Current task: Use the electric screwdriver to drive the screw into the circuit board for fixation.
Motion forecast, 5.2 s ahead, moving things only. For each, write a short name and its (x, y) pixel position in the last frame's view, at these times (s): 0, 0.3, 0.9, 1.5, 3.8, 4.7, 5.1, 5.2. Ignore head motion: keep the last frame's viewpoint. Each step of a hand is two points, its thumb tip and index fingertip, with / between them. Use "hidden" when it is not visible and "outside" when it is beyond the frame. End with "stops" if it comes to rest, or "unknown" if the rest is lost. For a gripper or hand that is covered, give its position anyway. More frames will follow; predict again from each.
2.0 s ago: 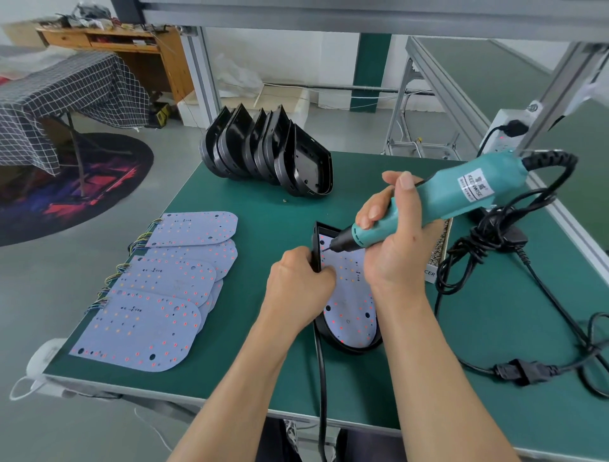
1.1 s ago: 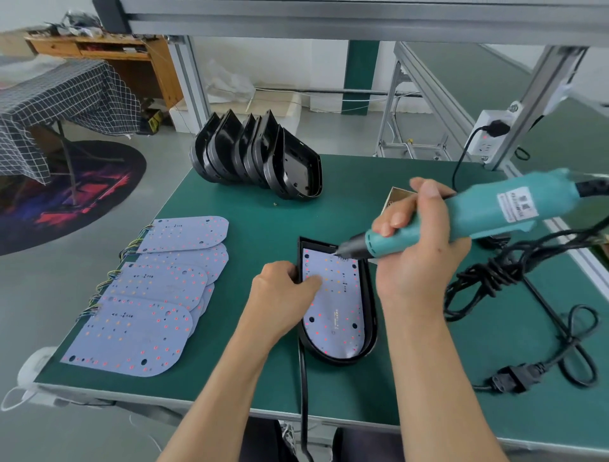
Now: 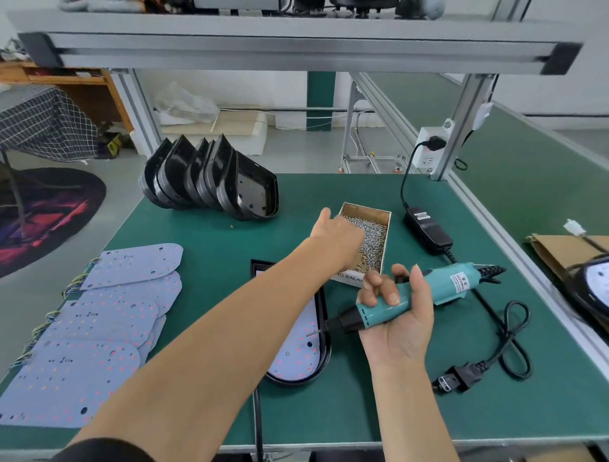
teal electric screwdriver: (407, 296) (411, 295) (420, 270) (411, 275) (418, 260) (405, 246) stops
black casing with fitted circuit board: (299, 329) (299, 329) (299, 329) (299, 329) (299, 329) (291, 320) stops
small silver screw: hidden hidden (297, 281) (293, 287) (310, 282) (309, 292) stops
left hand: (342, 248)/(346, 251) (358, 233)/(349, 243) (285, 271)/(293, 296) (279, 277)/(283, 309) (248, 271)/(244, 272) (270, 309)/(254, 309) stops
right hand: (406, 266)/(392, 270) (410, 264)/(396, 271) (438, 231)/(419, 240) (428, 236)/(410, 251) (412, 229)/(403, 239) (374, 223)/(372, 241) (376, 223)/(377, 245) (376, 222)/(377, 243)

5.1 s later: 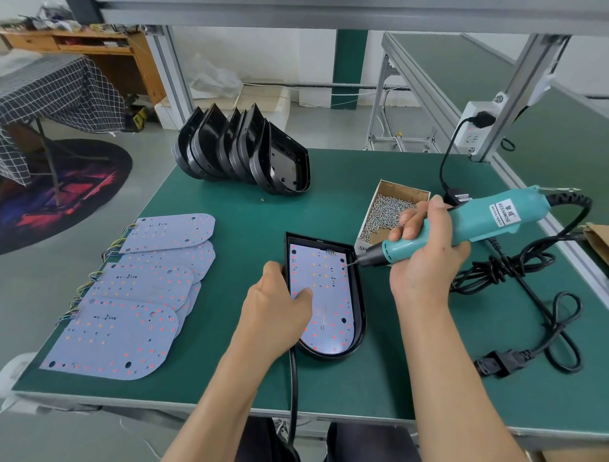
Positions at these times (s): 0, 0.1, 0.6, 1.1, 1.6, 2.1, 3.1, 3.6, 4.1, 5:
teal electric screwdriver: (459, 227) (459, 226) (450, 225) (439, 216) (440, 216) (433, 212) (434, 214) (467, 212) (421, 286) (410, 310)
black casing with fitted circuit board: (324, 296) (324, 296) (326, 295) (326, 293) (326, 293) (325, 293) (325, 295) (320, 297) (297, 300) (307, 318)
left hand: (302, 284)/(286, 282) (302, 284)/(286, 282) (304, 283)/(288, 282) (304, 283)/(289, 282) (303, 283)/(288, 282) (303, 284)/(288, 282) (302, 284)/(288, 284) (299, 286)/(284, 284) (278, 289)/(269, 283) (281, 274)/(261, 242)
right hand: (425, 199)/(424, 223) (425, 198)/(425, 221) (417, 200)/(415, 215) (401, 196)/(403, 207) (399, 200)/(405, 210) (394, 199)/(399, 207) (400, 194)/(400, 202) (447, 179)/(434, 196) (411, 265)/(414, 280) (398, 298)/(404, 291)

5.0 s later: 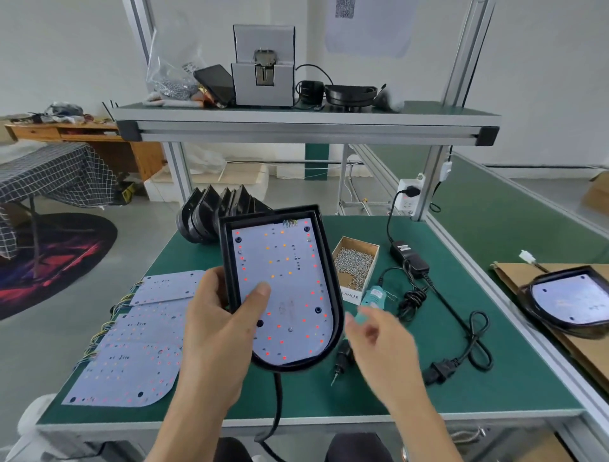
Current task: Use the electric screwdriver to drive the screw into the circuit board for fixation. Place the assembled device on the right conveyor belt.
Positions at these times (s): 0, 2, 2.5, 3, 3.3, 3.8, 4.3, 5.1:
black casing with fitted circuit board: (282, 288) (327, 316) (424, 303) outside outside outside outside (606, 319)
left hand: (269, 286)/(257, 272) (310, 307)/(310, 284) (378, 291)/(380, 277) (539, 303)/(543, 289) (578, 322)/(599, 305) (439, 280)/(452, 277) (338, 284)/(344, 277) (260, 303)/(260, 318)
right hand: (349, 314)/(356, 313) (351, 262)/(320, 269) (413, 308)/(410, 294) (607, 325)/(601, 309) outside outside outside (392, 249)/(390, 243)

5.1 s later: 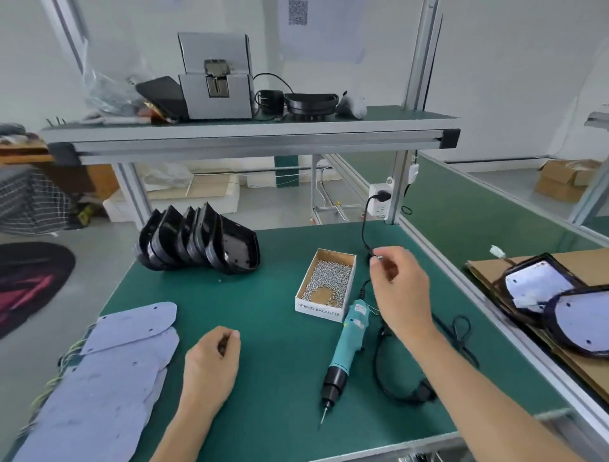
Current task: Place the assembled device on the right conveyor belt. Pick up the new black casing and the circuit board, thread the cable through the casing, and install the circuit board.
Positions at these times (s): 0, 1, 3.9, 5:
empty black casing: (236, 246) (242, 241) (151, 352) (151, 352)
white circuit board with cable: (81, 436) (81, 436) (57, 440) outside
left hand: (233, 335)/(235, 352) (232, 330)/(228, 352) (133, 434)/(136, 422) outside
right hand: (369, 262)/(366, 256) (247, 266)/(256, 274) (71, 404)/(110, 349) (95, 368)/(120, 356)

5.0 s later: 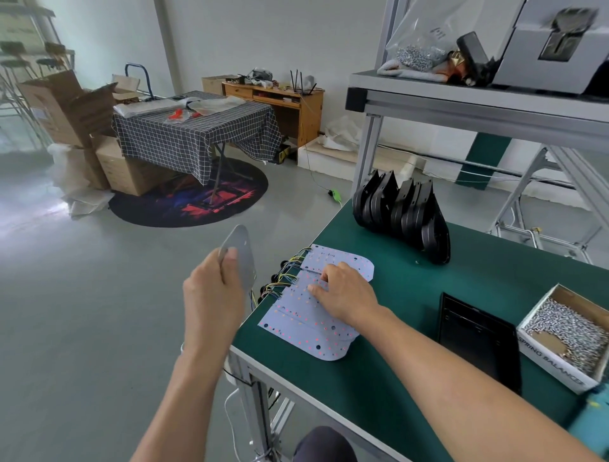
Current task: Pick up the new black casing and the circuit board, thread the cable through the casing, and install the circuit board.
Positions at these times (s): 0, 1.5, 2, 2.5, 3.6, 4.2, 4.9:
empty black casing: (480, 339) (480, 339) (480, 339) (480, 339) (480, 339) (480, 339) (479, 325)
white circuit board with cable: (238, 262) (190, 37) (532, 281) (541, 343) (570, 323) (587, 383) outside
left hand: (226, 252)/(226, 281) (178, 32)/(177, 53) unknown
right hand: (312, 284)/(328, 285) (306, 270)/(317, 257) (347, 195)/(339, 181) (589, 33)/(570, 11) outside (581, 199)/(584, 230) outside/(606, 213)

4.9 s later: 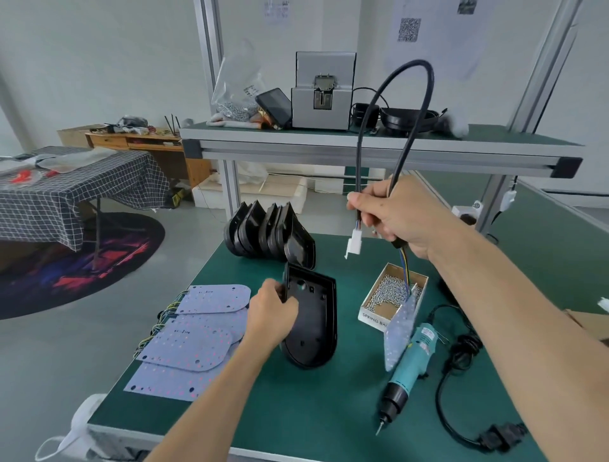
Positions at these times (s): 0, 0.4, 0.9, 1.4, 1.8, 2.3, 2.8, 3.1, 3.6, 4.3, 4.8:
empty black casing: (309, 316) (310, 284) (303, 282) (298, 278) (286, 254) (315, 189) (292, 235) (293, 247) (261, 266) (281, 275) (282, 275)
white circuit board with cable: (400, 329) (376, 324) (366, 326) (373, 334) (386, 342) (378, 330) (377, 341) (382, 338) (369, 326) (356, 330) (329, 330)
left hand: (290, 300)/(287, 297) (282, 269)/(278, 271) (280, 259)/(275, 255) (273, 258)/(269, 249) (229, 228)/(270, 229) (292, 331)/(286, 339) (289, 244)/(303, 233) (254, 235)/(278, 234) (234, 254)/(248, 250) (264, 249)/(270, 242) (275, 248)/(280, 234)
right hand: (352, 195)/(355, 212) (319, 211)/(319, 215) (305, 213)/(303, 219) (293, 233)/(313, 222) (310, 244)/(309, 257) (334, 194)/(345, 209) (317, 224)/(317, 237) (313, 239)/(309, 245) (325, 275)/(323, 278) (298, 241)/(291, 225) (282, 245)/(279, 243)

